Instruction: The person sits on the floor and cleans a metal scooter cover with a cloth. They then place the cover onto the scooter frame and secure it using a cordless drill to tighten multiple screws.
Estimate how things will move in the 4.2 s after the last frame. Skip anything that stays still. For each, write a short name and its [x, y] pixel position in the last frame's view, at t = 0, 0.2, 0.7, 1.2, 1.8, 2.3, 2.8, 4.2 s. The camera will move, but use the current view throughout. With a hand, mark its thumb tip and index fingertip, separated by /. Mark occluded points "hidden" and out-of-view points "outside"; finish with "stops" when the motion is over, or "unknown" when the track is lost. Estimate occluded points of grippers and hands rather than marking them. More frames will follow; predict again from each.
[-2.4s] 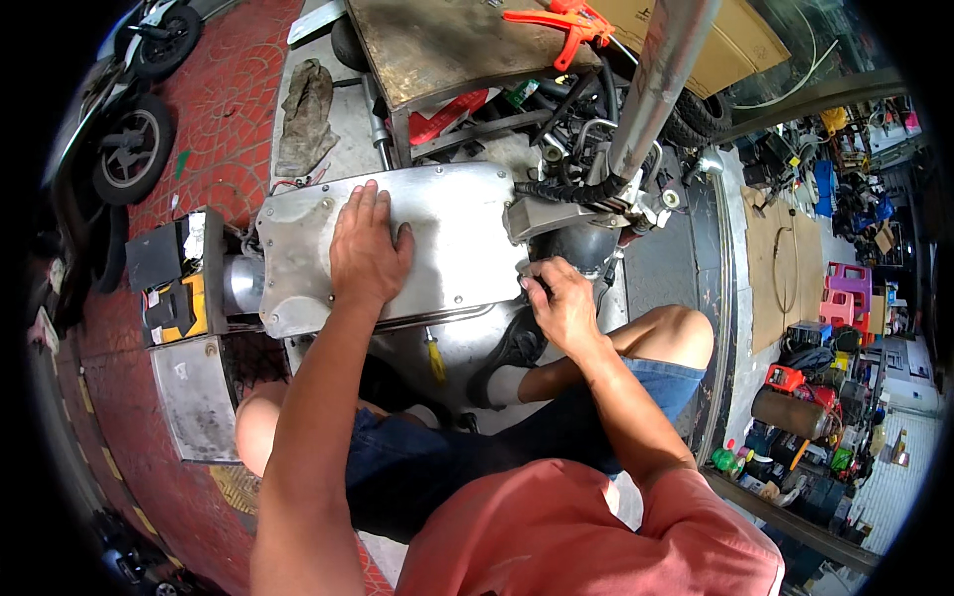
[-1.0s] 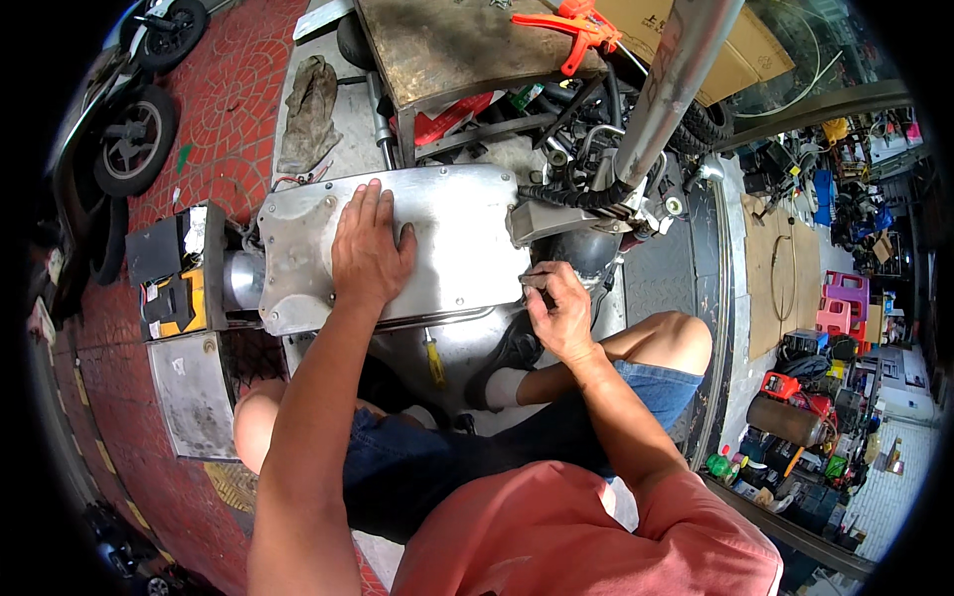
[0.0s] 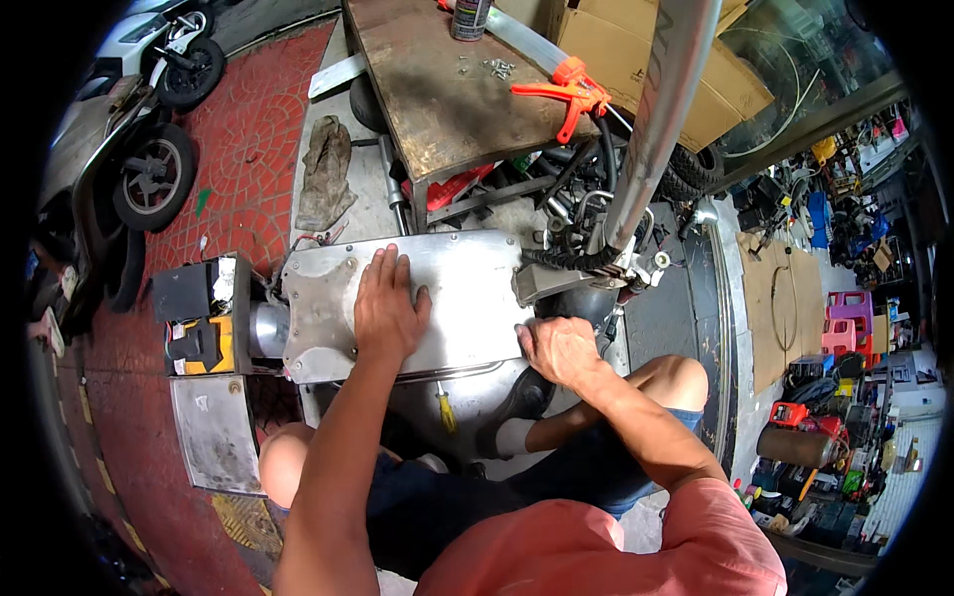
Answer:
small silver screw: hidden hidden hidden hidden hidden [479, 190] [501, 206] hidden
right hand: [522, 333]/[542, 341] [493, 312]/[525, 322] [497, 75]/[503, 71] [498, 75]/[502, 68] [497, 71]/[502, 66] [481, 183]/[488, 190] [515, 220]/[516, 218] [521, 220]/[522, 217]

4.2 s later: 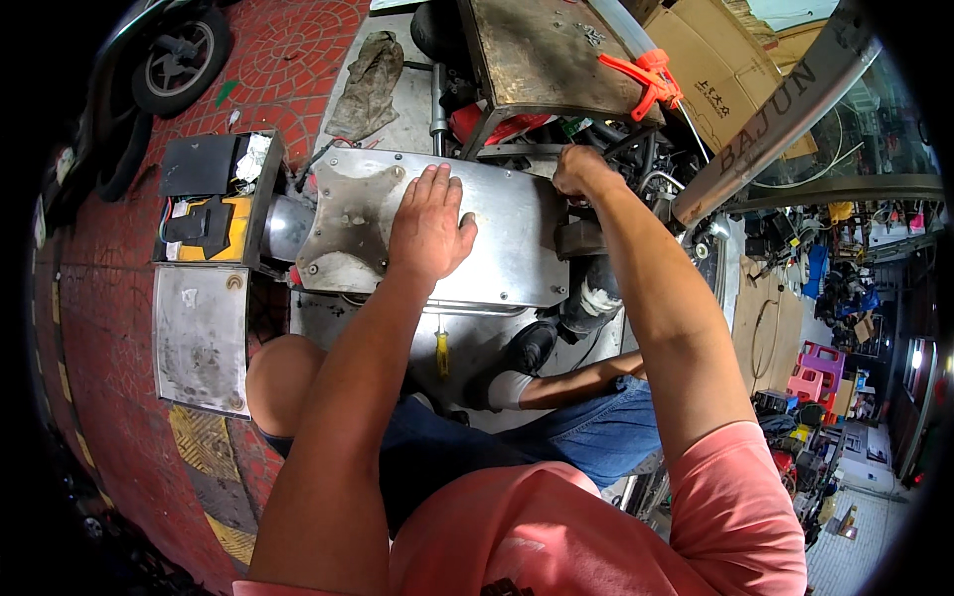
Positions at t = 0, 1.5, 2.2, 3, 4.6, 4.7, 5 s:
left hand: [467, 213]/[453, 177] [467, 217]/[454, 180] [470, 217]/[454, 179] [461, 217]/[452, 179] [439, 211]/[427, 188] [432, 211]/[419, 188] [404, 218]/[400, 192]
right hand: [568, 179]/[568, 177] [570, 194]/[566, 186] [570, 195]/[566, 187] [557, 194]/[560, 187] [764, 346]/[751, 325] [753, 342]/[743, 322] [700, 338]/[696, 336]

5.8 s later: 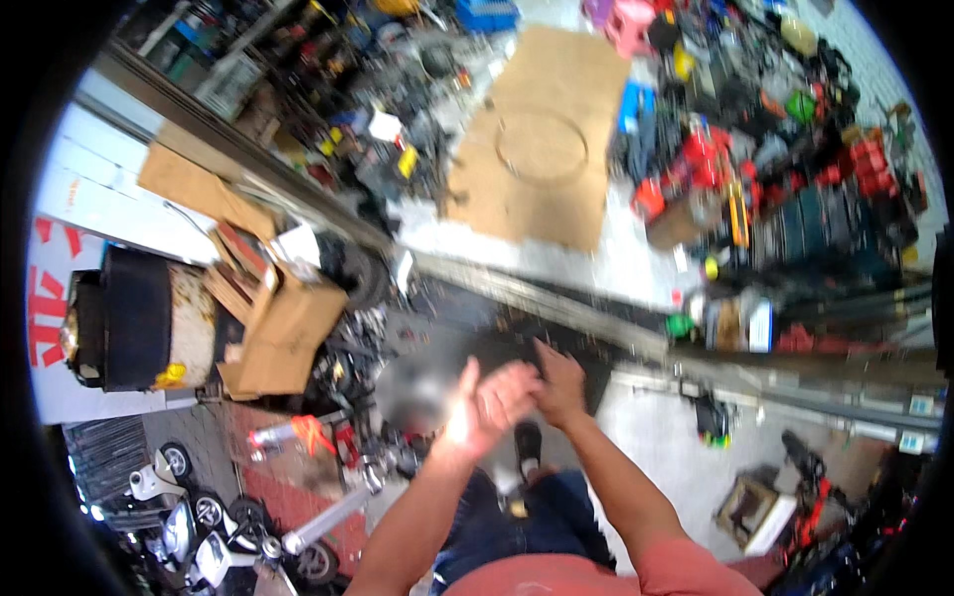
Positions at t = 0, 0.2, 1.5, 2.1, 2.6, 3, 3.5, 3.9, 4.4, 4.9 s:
blue cordless drill: hidden hidden [260, 4] [260, 4] [260, 6] outside outside outside outside outside
left hand: [465, 362]/[517, 366] [466, 333]/[506, 344] [466, 302]/[479, 310] [408, 170]/[419, 185] [403, 99]/[416, 111] [443, 96]/[455, 103] outside/[304, 6] outside outside outside
right hand: [527, 388]/[540, 357] [633, 396]/[646, 392] [591, 49]/[595, 58] [342, 10]/[353, 14] [263, 20]/[274, 18] outside outside outside outside outside

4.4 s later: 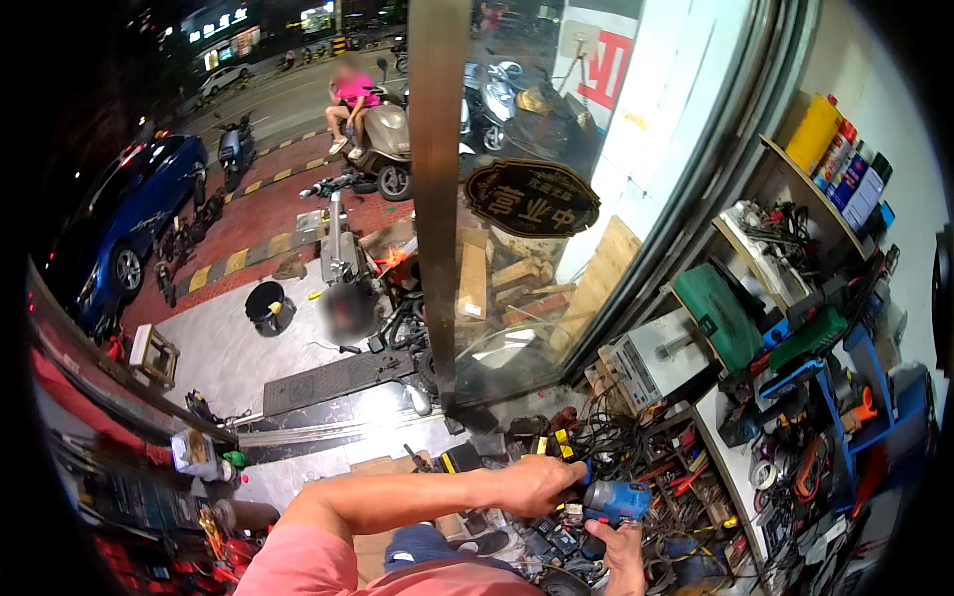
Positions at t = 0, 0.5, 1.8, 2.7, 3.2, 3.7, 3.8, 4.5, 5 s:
blue cordless drill: [614, 505] [620, 507] [759, 444] stops
left hand: [572, 498]/[573, 481] [571, 492]/[579, 485] [595, 345]/[588, 357] [785, 221]/[779, 211] [746, 183]/[744, 182] [746, 220]/[747, 218] [757, 235]/[756, 225] [761, 224]/[765, 220] [744, 229]/[750, 229]
right hand: [588, 523]/[603, 497] [580, 526]/[588, 509] [739, 440]/[741, 440] [737, 452]/[741, 453] stops

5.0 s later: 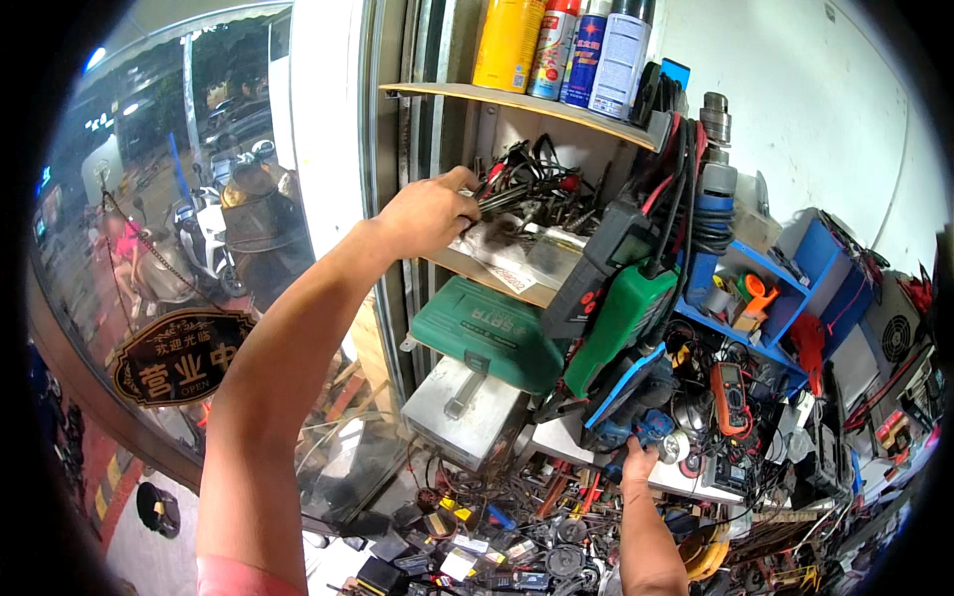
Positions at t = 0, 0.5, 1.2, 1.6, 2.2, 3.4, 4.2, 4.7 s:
blue cordless drill: [651, 428] [648, 428] [659, 418] [682, 463] outside hidden [98, 425] [129, 432]
left hand: [459, 222]/[471, 216] [473, 189]/[476, 185] outside outside outside unknown
right hand: [630, 437]/[633, 432] [630, 435]/[634, 429] [641, 426]/[641, 427] [660, 459]/[658, 458] outside unknown

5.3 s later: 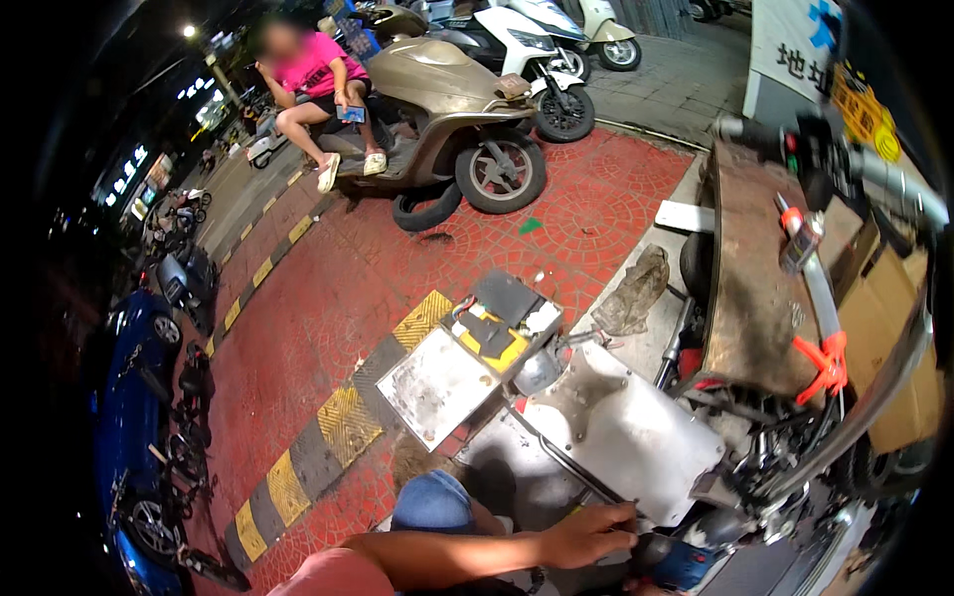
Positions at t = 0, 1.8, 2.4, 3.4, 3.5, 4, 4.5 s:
blue cordless drill: [677, 565] [705, 535] [710, 526] [711, 506] stops
left hand: [632, 539]/[624, 538] [675, 545]/[682, 521] [682, 544]/[693, 519] [667, 445]/[677, 416] stops
right hand: [618, 593]/[623, 578] [683, 553]/[687, 546] [689, 547]/[698, 539] [703, 535]/[711, 543] [704, 536]/[712, 542] [701, 537]/[708, 536] [707, 534]/[720, 521]

